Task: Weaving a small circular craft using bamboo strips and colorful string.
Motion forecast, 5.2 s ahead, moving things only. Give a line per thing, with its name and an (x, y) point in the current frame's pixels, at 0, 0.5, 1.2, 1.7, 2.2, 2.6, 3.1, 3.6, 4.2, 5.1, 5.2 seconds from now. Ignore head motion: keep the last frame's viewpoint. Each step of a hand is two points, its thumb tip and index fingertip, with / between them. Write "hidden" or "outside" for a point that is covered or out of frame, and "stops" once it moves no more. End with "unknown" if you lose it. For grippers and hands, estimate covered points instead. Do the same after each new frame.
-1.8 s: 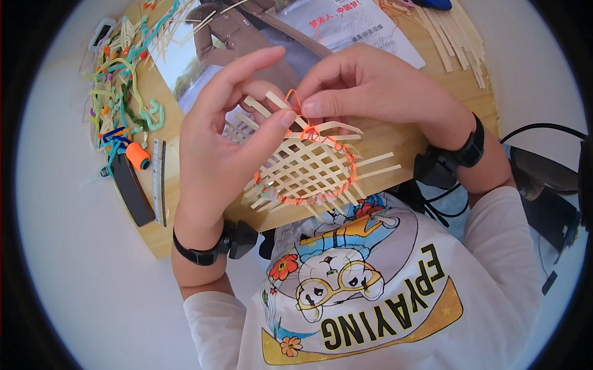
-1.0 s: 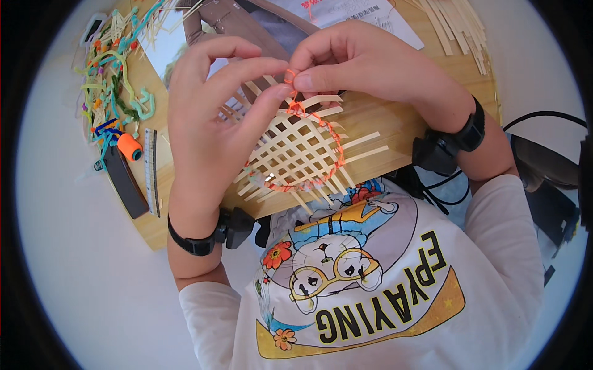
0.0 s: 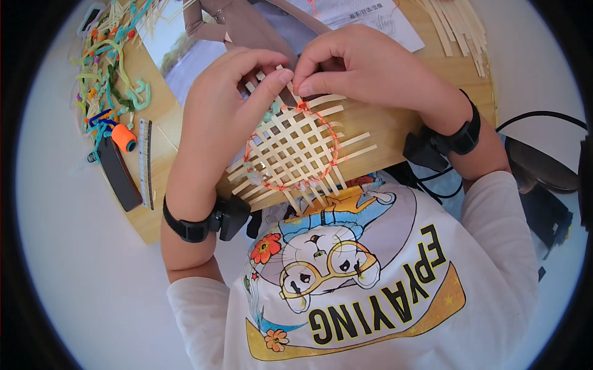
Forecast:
woven bamboo lattice craft: (292, 148) (288, 142) (289, 142) (291, 141) (289, 121) (285, 124) (282, 122) (270, 124) (273, 122) (287, 119) (289, 118)
orange string: (298, 95) (302, 86) (322, 88) (326, 87) (312, 49) (278, 50) (261, 36) (276, 60) (301, 62) (292, 68) (292, 66)
left hand: (284, 76)/(278, 60) (267, 73)/(271, 53) (280, 85)/(284, 80) (283, 83)/(285, 78) (209, 41)/(203, 18) (286, 68)/(278, 48) (263, 50)/(258, 42) (261, 60)/(261, 42) (278, 72)/(278, 60) (272, 66)/(264, 66) (268, 70)/(262, 68)
right hand: (302, 94)/(304, 87) (312, 85)/(311, 88) (334, 72)/(331, 80) (354, 67)/(347, 77) (320, 17)/(316, 28) (282, 48)/(276, 49) (311, 25)/(292, 28) (264, 54)/(270, 67) (296, 78)/(284, 67) (300, 62)/(275, 49) (300, 61)/(277, 47)

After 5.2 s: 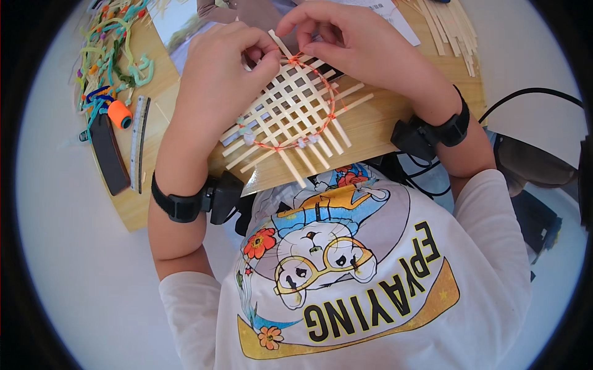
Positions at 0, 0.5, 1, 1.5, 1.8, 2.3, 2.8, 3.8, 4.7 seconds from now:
woven bamboo lattice craft: (290, 104) (295, 104) (308, 112) (312, 123) (315, 127) (314, 127) (318, 125) (311, 123) (311, 122)
orange string: (296, 55) (293, 51) (292, 44) (283, 34) (288, 51) (289, 63) (300, 66) (304, 75) (299, 67)
left hand: (274, 57)/(267, 54) (268, 56)/(262, 50) (262, 53)/(260, 51) (259, 32)/(266, 35) (263, 47)/(263, 51) (252, 65)/(250, 68) (277, 81)/(272, 73) (297, 78)/(290, 72) (295, 74)/(288, 68)
right hand: (305, 50)/(285, 35) (302, 41)/(281, 34) (302, 37)/(281, 27) (298, 53)/(284, 53) (304, 55)/(292, 52) (309, 68)/(291, 60) (306, 67)/(290, 57) (305, 70)/(310, 60) (305, 64)/(310, 56)

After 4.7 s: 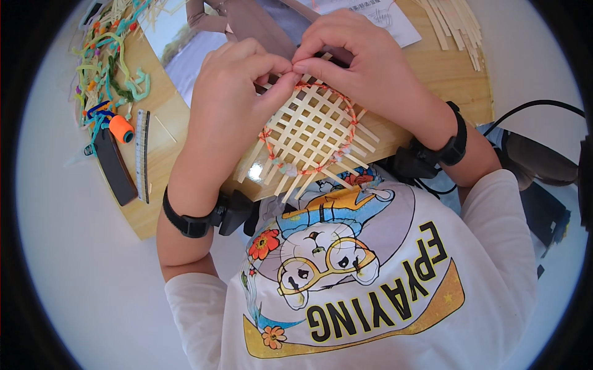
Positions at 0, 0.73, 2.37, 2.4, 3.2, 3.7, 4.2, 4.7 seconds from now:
orange string: (295, 72) (297, 76) (291, 79) (290, 77) (294, 85) (295, 95) (283, 80) (282, 86)
left hand: (291, 79)/(283, 73) (283, 70)/(283, 59) (279, 72)/(277, 61) (277, 72)/(275, 61) (278, 85)/(276, 78) (279, 129)/(276, 119) (259, 79)/(256, 73) (251, 86)/(250, 86)
right hand: (300, 69)/(305, 60) (306, 70)/(310, 61) (297, 78)/(299, 74) (297, 78)/(299, 74) (306, 91)/(303, 75) (310, 95)/(305, 77) (309, 74)/(294, 37) (305, 91)/(272, 72)

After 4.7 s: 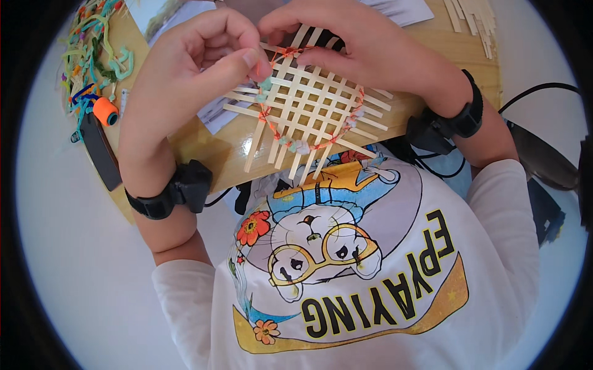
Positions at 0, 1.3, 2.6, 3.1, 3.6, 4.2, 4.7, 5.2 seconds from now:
woven bamboo lattice craft: (311, 100) (269, 30) outside (229, 5) outside (266, 49) stops
orange string: (276, 57) outside (265, 18) (268, 9) (280, 9) outside (238, 2) (237, 1)
left hand: (241, 57)/(240, 58) (211, 41)/(191, 26) (261, 42)/(268, 11) (279, 41)/(291, 59) (280, 54)/(288, 55) (210, 44)/(207, 32) (213, 7)/outside (209, 1)/outside
right hand: (302, 63)/(265, 42) (287, 2)/outside outside outside outside outside (263, 6)/outside (241, 4)/(243, 1)

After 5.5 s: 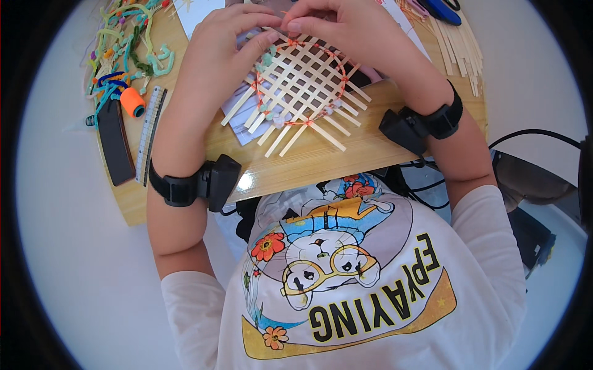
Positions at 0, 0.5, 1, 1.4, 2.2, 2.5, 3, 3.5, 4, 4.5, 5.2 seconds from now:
woven bamboo lattice craft: (300, 82) (321, 91) (326, 62) (336, 71) (284, 30) (285, 33) (283, 36) (285, 35) (289, 38) (280, 52) (280, 61)
orange string: (284, 30) (274, 35) (292, 29) (295, 51) (292, 67) (292, 68) (296, 66) (318, 45) (338, 79) (345, 94) (324, 63)
left hand: (274, 35)/(274, 14) (282, 53)/(277, 43) (273, 50)/(263, 31) (294, 43)/(305, 30) (290, 73)/(278, 61) (293, 70)/(283, 59) (287, 68)/(279, 59) (315, 68)/(310, 53) (319, 81)/(319, 71) (332, 97)/(337, 87) (316, 62)/(312, 53)
right hand: (292, 27)/(289, 28) (282, 35)/(277, 31) (302, 26)/(300, 28) (305, 54)/(299, 52) (330, 38)/(327, 38) (329, 41)/(324, 40) (330, 43)/(328, 39) (324, 48)/(315, 43) (328, 73)/(325, 98) (329, 75)/(340, 92) (328, 71)/(328, 64)

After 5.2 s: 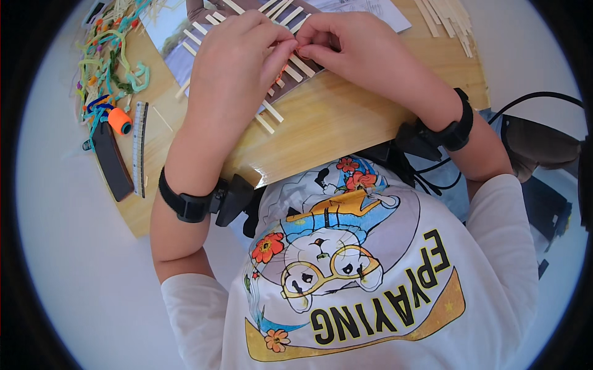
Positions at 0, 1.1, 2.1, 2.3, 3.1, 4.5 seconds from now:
woven bamboo lattice craft: (250, 54) (252, 54) (256, 52) (258, 50) (261, 49) (263, 48)
orange string: (296, 46) (305, 56) (307, 43) (307, 42) (310, 35) (306, 35)
left hand: (287, 46)/(281, 38) (291, 53)/(290, 39) (307, 57)/(296, 41) (310, 57)/(299, 44) (298, 57)/(295, 49) (294, 32)/(293, 21)
right hand: (303, 53)/(303, 47) (309, 52)/(313, 45) (303, 34)/(307, 41) (308, 30)/(309, 38) (313, 23)/(314, 24) (311, 30)/(304, 14)

